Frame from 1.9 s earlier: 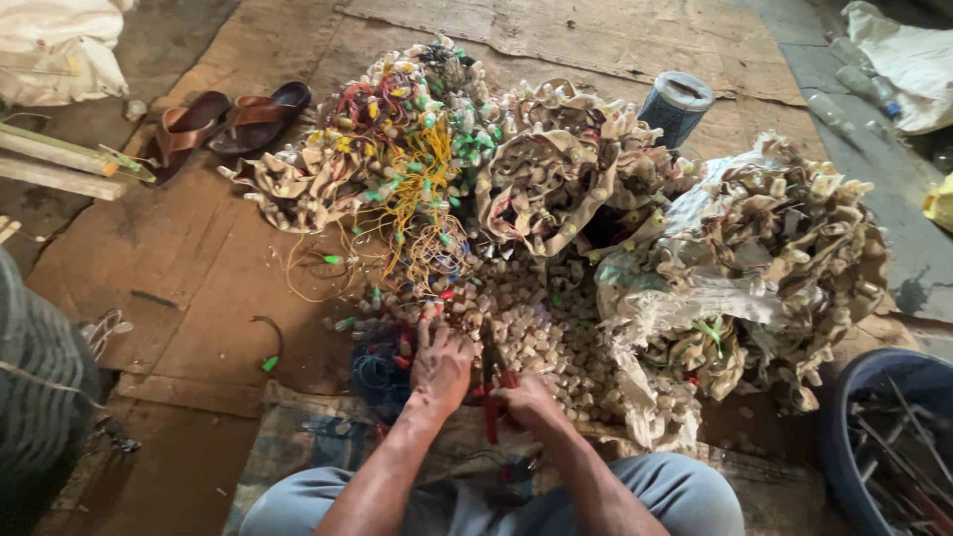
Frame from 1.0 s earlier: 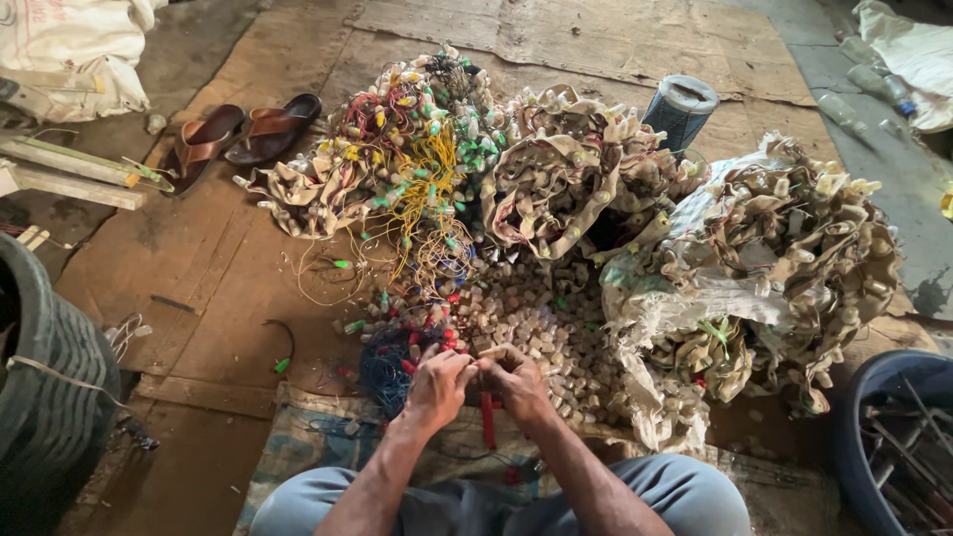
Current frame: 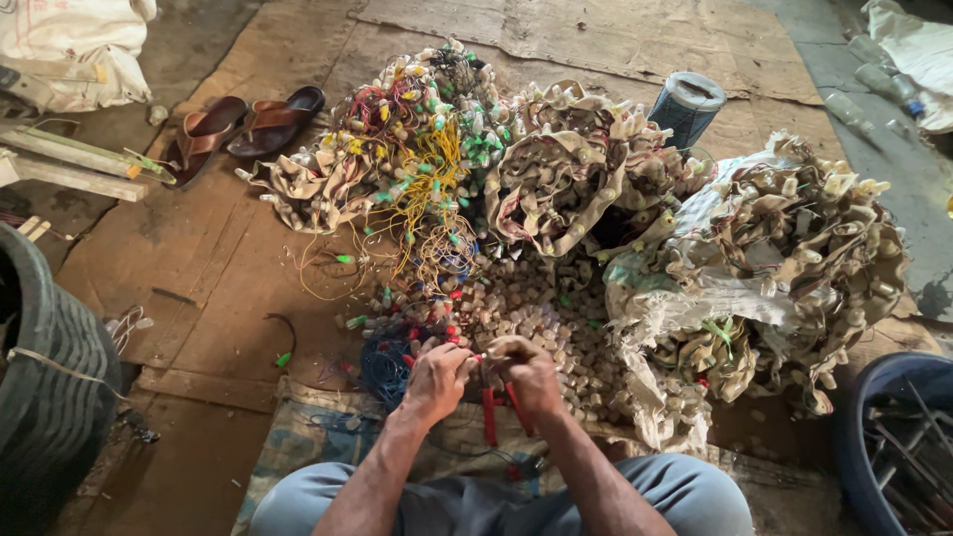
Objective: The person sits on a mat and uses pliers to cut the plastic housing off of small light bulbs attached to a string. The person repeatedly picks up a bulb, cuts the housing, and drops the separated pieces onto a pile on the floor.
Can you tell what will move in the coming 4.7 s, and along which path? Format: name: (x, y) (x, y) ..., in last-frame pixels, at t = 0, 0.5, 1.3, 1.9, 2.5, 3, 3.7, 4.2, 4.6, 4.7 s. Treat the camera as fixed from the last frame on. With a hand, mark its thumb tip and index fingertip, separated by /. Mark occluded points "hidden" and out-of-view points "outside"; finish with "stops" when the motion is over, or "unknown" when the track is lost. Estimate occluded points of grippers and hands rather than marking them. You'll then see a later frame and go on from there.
red-handled pliers: (496, 393) (496, 393) (495, 397) (491, 360) (469, 371) (465, 370) (465, 370) (495, 347) (497, 347) (495, 359)
left hand: (474, 362)/(470, 361) (462, 361)/(461, 349) (449, 340)/(446, 336) (428, 322)/(424, 316) (428, 328)/(426, 326) (432, 330)/(430, 330) (430, 333)/(428, 332) (422, 325)/(413, 314) (422, 391)/(429, 387) (422, 412)/(426, 411)
right hand: (504, 360)/(496, 353) (497, 352)/(490, 349) (509, 397)/(524, 399) (494, 403)/(487, 381) (491, 414)/(477, 394) (486, 418)/(465, 393) (467, 399)/(469, 395) (489, 361)/(489, 372) (493, 370)/(488, 370) (495, 380)/(494, 386)

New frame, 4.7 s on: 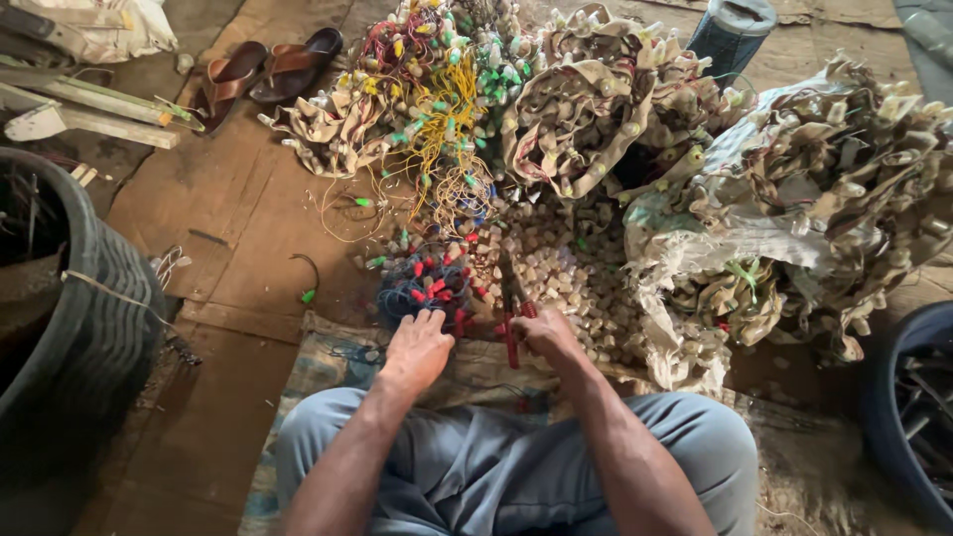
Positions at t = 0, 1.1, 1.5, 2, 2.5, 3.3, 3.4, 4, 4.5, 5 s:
red-handled pliers: (512, 301) (524, 351) (525, 341) (523, 322) (490, 326) (489, 328) (489, 327) (486, 335) (483, 333) (482, 324)
left hand: (440, 346)/(444, 346) (469, 322)/(466, 308) (466, 307)/(465, 308) (449, 293)/(451, 289) (436, 282)/(438, 283) (447, 292)/(451, 288) (446, 292)/(450, 289) (441, 285)/(449, 286) (449, 295)/(453, 292) (448, 290)/(452, 288)
right hand: (512, 321)/(511, 327) (499, 309)/(496, 305) (521, 325)/(522, 322) (521, 336)/(526, 334) (507, 370)/(497, 351) (512, 365)/(505, 353) (514, 367)/(506, 355) (509, 380)/(492, 360) (510, 378)/(498, 360) (490, 351)/(499, 362)

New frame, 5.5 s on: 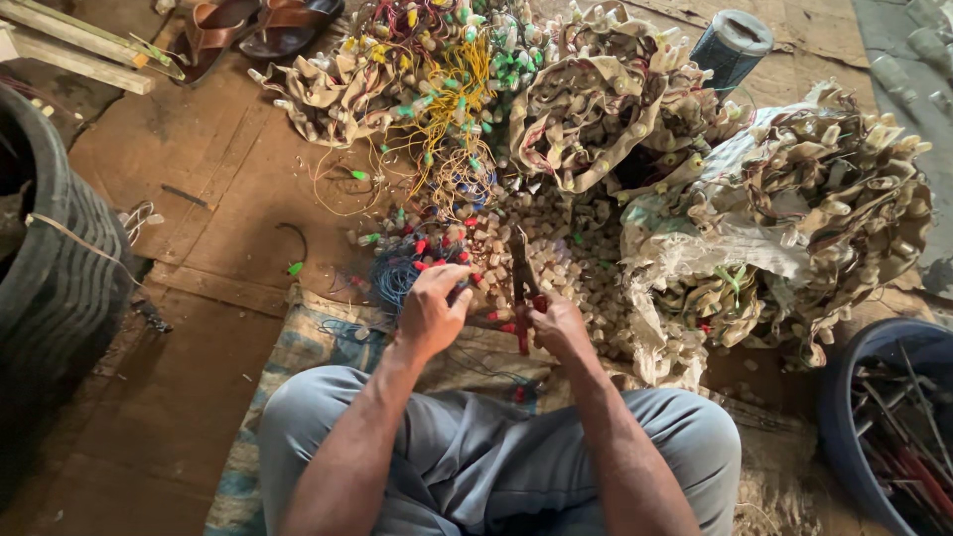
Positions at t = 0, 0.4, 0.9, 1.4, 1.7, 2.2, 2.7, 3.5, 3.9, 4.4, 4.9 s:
red-handled pliers: (523, 286) (519, 313) (503, 327) (499, 309) (495, 307) (496, 307) (521, 283) (534, 288) (515, 316) (502, 333) (517, 344)
left hand: (467, 291)/(466, 274) (459, 340)/(455, 336) (467, 291)/(462, 287) (450, 269)/(443, 278) (447, 270)/(442, 278) (448, 275)/(444, 283) (447, 267)/(438, 269) (504, 353)/(508, 350) (472, 283)/(477, 288) (475, 289)/(477, 289) (494, 298)/(498, 293)
right hand: (521, 306)/(524, 309) (521, 330)/(527, 333) (515, 345)/(520, 342) (519, 340)/(504, 319) (521, 333)/(508, 317) (517, 330)/(510, 316) (511, 303)/(515, 322) (533, 307)/(537, 314) (514, 326)/(515, 326) (498, 322)/(505, 327) (510, 302)/(503, 293)

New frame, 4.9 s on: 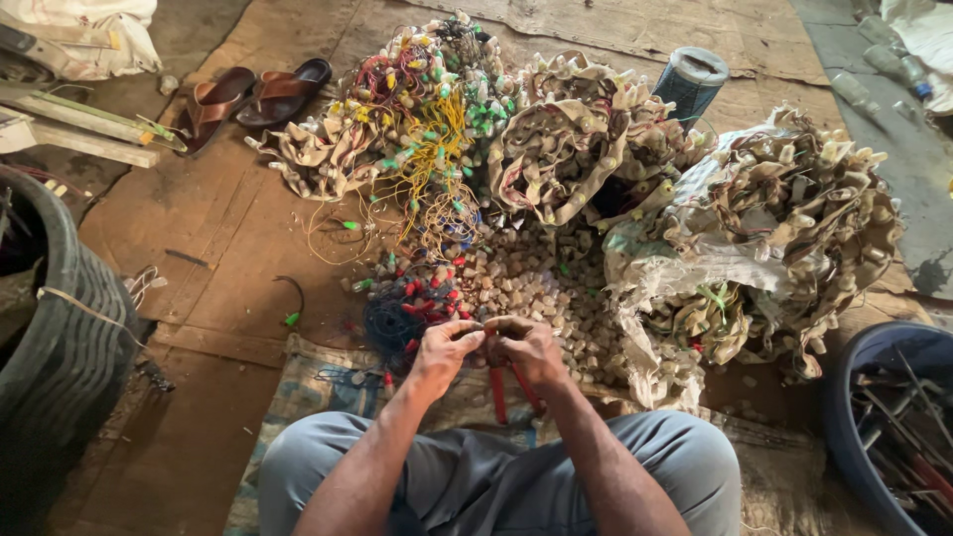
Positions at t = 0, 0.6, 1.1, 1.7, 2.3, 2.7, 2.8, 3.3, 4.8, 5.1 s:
red-handled pliers: (503, 378) (503, 378) (503, 378) (503, 378) (503, 378) (503, 354) (500, 348) (467, 349) (468, 336) (470, 340)
left hand: (481, 332)/(485, 328) (478, 331)/(484, 330) (483, 331)/(488, 330) (467, 326)/(461, 313) (466, 319)/(470, 324) (452, 306)/(458, 311) (443, 301)/(449, 306) (430, 300)/(436, 304) (441, 299)/(441, 298) (438, 301)/(439, 300)
right hand: (495, 336)/(489, 327) (499, 330)/(494, 322) (488, 338)/(484, 325) (508, 320)/(502, 314) (508, 347)/(512, 342) (508, 369)/(512, 374) (505, 364)/(506, 368) (480, 385)/(475, 372) (472, 362)/(476, 350) (476, 365)/(477, 352)

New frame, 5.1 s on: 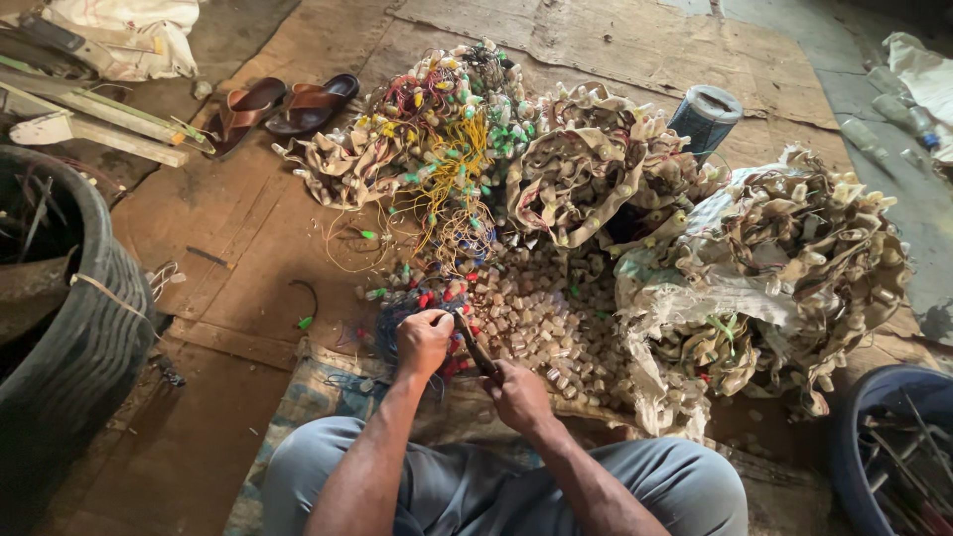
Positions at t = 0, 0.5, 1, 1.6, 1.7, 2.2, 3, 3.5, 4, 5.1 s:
red-handled pliers: (479, 354) (481, 362) (479, 352) (521, 350) (531, 345) (565, 348) (547, 375) stops
left hand: (449, 315)/(449, 314) (447, 320)/(447, 321) (451, 318)/(453, 319) (473, 337)/(464, 342) (471, 334)/(466, 330) (472, 368)/(471, 370) (466, 359)/(472, 346) (460, 365)/(465, 357) (462, 355)/(470, 345) (455, 353)/(466, 332)
right hand: (482, 380)/(483, 367) (486, 387)/(486, 364) (474, 370)/(478, 386) (512, 361)/(506, 363) (521, 364)/(516, 364) (561, 367)/(566, 364) (486, 346)/(480, 348) (480, 345)/(477, 348) (491, 355)/(480, 344) (474, 354)/(470, 348)

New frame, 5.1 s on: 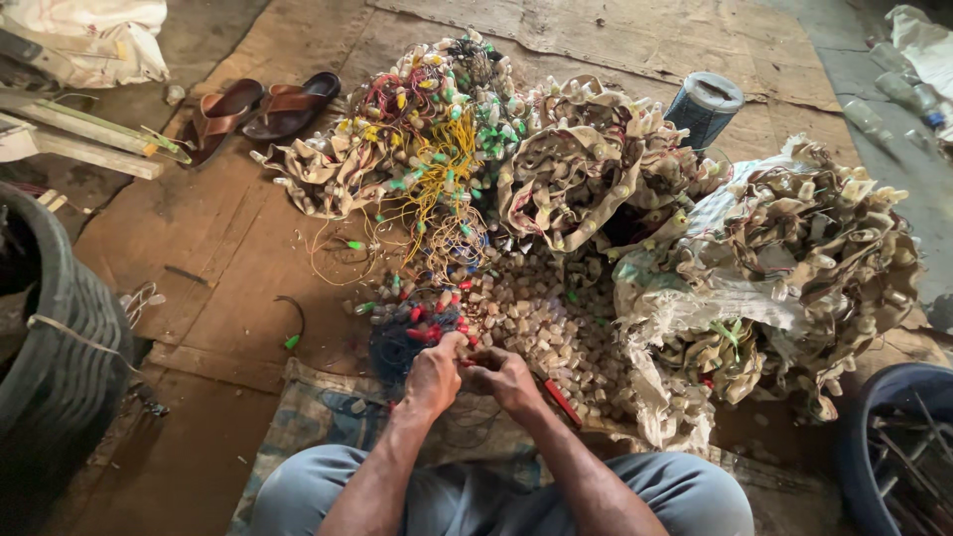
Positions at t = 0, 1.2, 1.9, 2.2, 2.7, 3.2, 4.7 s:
red-handled pliers: (546, 387) (535, 391) (505, 362) (483, 373) (483, 371) (484, 370) (517, 366)
left hand: (452, 365)/(463, 342) (460, 342)/(460, 339) (454, 329)/(454, 331) (440, 319)/(440, 321) (440, 326)/(438, 332) (440, 331)/(442, 334) (430, 389)/(427, 390)
right hand: (472, 366)/(468, 359) (542, 377)/(555, 377) (513, 386)/(505, 382) (505, 417)/(486, 390) (504, 405)/(493, 390) (508, 398)/(487, 378) (511, 375)/(522, 379)

